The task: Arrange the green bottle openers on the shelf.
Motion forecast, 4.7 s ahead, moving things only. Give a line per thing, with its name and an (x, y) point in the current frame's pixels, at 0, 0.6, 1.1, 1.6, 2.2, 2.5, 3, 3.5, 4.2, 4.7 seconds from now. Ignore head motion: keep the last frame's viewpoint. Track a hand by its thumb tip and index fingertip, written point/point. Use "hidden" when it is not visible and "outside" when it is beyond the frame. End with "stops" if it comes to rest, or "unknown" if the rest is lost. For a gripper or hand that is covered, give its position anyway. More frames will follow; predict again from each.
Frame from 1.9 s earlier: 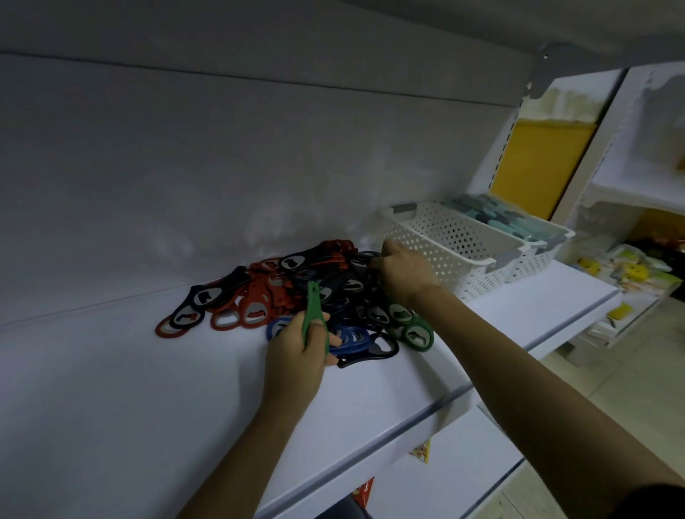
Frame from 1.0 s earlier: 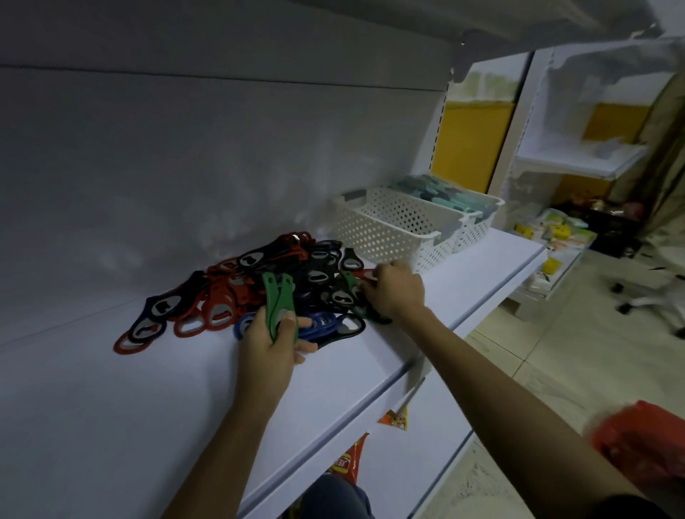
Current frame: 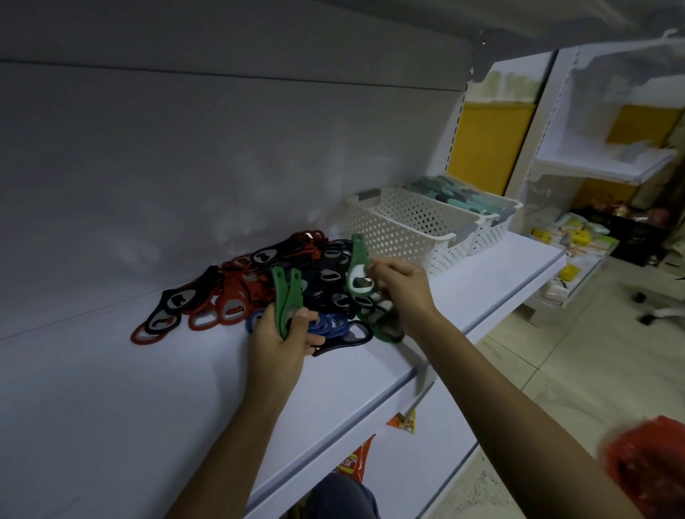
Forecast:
left hand: (302, 309)/(307, 301) (295, 312)/(304, 302) (300, 312)/(309, 309) (315, 306)/(302, 296) (296, 308)/(294, 295) (289, 301)/(295, 299) (289, 295)/(305, 302) (307, 306)/(306, 308) (300, 300)/(301, 298) (309, 309)/(306, 300)
right hand: (368, 272)/(364, 265) (377, 286)/(375, 284) (394, 284)/(393, 290) (330, 304)/(323, 305) (323, 317)/(316, 320) (373, 288)/(369, 292) (367, 307)/(385, 321) (364, 303)/(375, 303) (386, 275)/(386, 299) (353, 300)/(346, 297)

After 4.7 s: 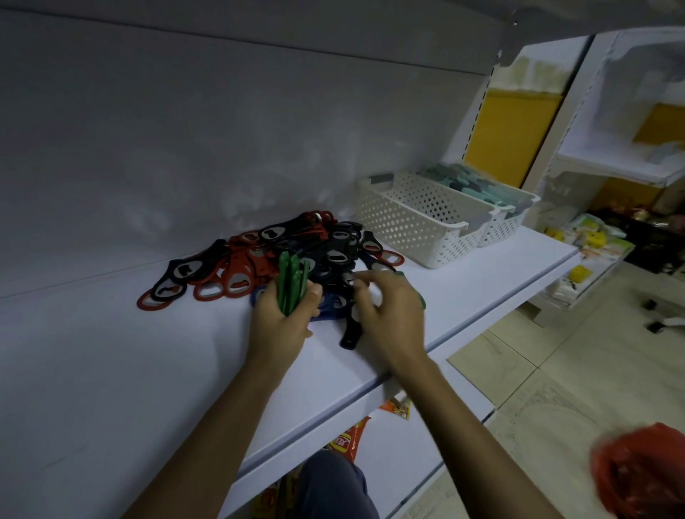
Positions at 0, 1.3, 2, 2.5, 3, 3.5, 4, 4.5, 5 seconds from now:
stack of green bottle openers: (292, 281) (56, 341) (46, 367) (46, 347) outside outside outside outside outside
left hand: (314, 286)/(311, 277) (75, 394)/(85, 377) (69, 403)/(58, 372) (22, 390)/(21, 354) outside outside outside outside outside
right hand: (358, 281)/(352, 277) outside outside outside outside outside outside outside outside

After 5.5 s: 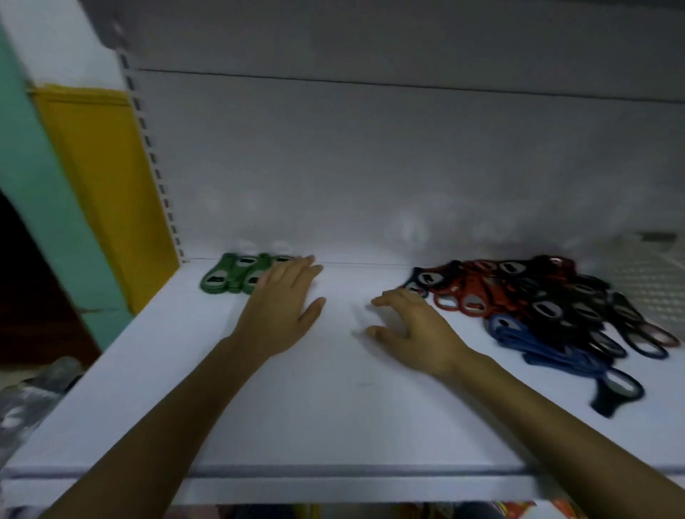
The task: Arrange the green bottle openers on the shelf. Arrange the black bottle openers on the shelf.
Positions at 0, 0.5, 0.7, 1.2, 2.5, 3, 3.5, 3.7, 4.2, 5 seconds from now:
stack of black bottle openers: hidden hidden hidden hidden hidden hidden hidden hidden (498, 292) (474, 276)
bunch of blue bottle openers: (544, 347) (544, 347) (536, 353) (532, 355) (504, 341) (518, 351) (513, 339) stops
single black bottle opener: (616, 391) (628, 391) (630, 391) (623, 390) (617, 369) stops
left hand: (322, 296)/(319, 265) (561, 363)/(570, 333) (542, 361)/(548, 334) (539, 360)/(534, 331) (482, 297)/(483, 290) (494, 323)/(498, 318) (506, 294)/(512, 288) (489, 285)/(498, 292) (486, 270)/(503, 289) (478, 278)/(488, 269)
right hand: (367, 329)/(371, 301) (587, 386)/(599, 375) (581, 386)/(598, 361) (580, 385)/(596, 353) (496, 361)/(513, 334) (518, 303)/(550, 270) (518, 297)/(529, 282) (524, 291)/(526, 279) (520, 289)/(510, 278) (487, 311)/(475, 292)

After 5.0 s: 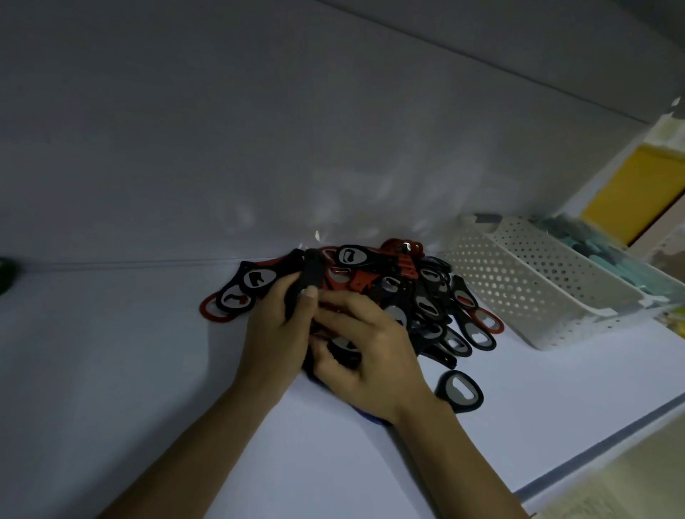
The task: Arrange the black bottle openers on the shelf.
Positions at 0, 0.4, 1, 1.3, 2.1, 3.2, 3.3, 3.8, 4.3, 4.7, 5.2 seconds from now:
stack of black bottle openers: (306, 284) (311, 290) (306, 282) (305, 280) (295, 281) (279, 275) (282, 273) (315, 271) (326, 281) (295, 288) outside
left hand: (313, 284)/(324, 273) (322, 296)/(323, 289) (321, 280)/(325, 283) (316, 288)/(316, 267) (306, 284)/(313, 276) (289, 271)/(284, 255) (297, 277)/(288, 254) (307, 304)/(318, 281) (330, 315)/(319, 273) (303, 306)/(290, 273) outside
right hand: (320, 333)/(307, 305) (362, 315)/(390, 279) (322, 321)/(308, 310) (381, 280)/(379, 259) (390, 243)/(380, 245) (329, 261)/(330, 261) (333, 253)/(331, 253) (303, 272)/(300, 253) (321, 255)/(299, 252) (277, 252)/(277, 273) outside

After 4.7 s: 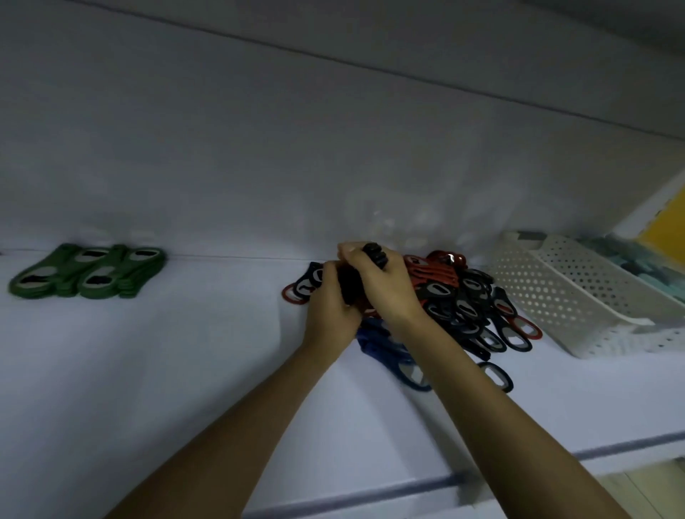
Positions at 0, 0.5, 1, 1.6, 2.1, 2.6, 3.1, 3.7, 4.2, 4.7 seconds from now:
stack of black bottle openers: (360, 272) (130, 328) outside outside outside hidden hidden hidden hidden hidden
stack of black bottle openers: hidden hidden hidden hidden hidden hidden hidden (338, 270) (301, 263) (307, 262)
left hand: (361, 294)/(352, 268) (171, 348)/(150, 289) outside outside (88, 317)/(71, 241) (415, 325)/(416, 295) (404, 324)/(404, 302) (359, 265)/(361, 257) (311, 275)/(331, 282) (292, 239)/(327, 247)
right hand: (346, 249)/(344, 266) (167, 266)/(146, 282) outside outside (103, 310)/(100, 290) (472, 352)/(464, 333) (429, 303)/(430, 285) (354, 283)/(342, 287) (321, 275)/(321, 284) (328, 266)/(322, 276)

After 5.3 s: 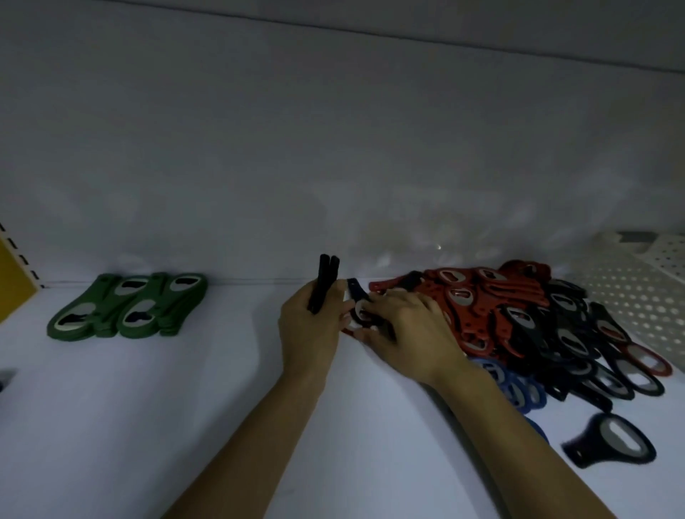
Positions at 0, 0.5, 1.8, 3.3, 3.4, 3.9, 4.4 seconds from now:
stack of black bottle openers: (323, 282) (323, 282) (326, 292) (417, 337) (411, 330) (395, 309) (418, 335)
left hand: (342, 279)/(351, 276) (334, 275)/(341, 266) (322, 267)/(345, 280) (419, 296)/(438, 302) (431, 317)/(432, 303) (395, 304)/(416, 316) (420, 327)/(427, 321)
right hand: (358, 325)/(358, 307) (406, 278)/(396, 283) (351, 318)/(335, 320) (457, 347)/(438, 333) (459, 353)/(430, 340) (356, 333)/(370, 314) (386, 320)/(382, 293)

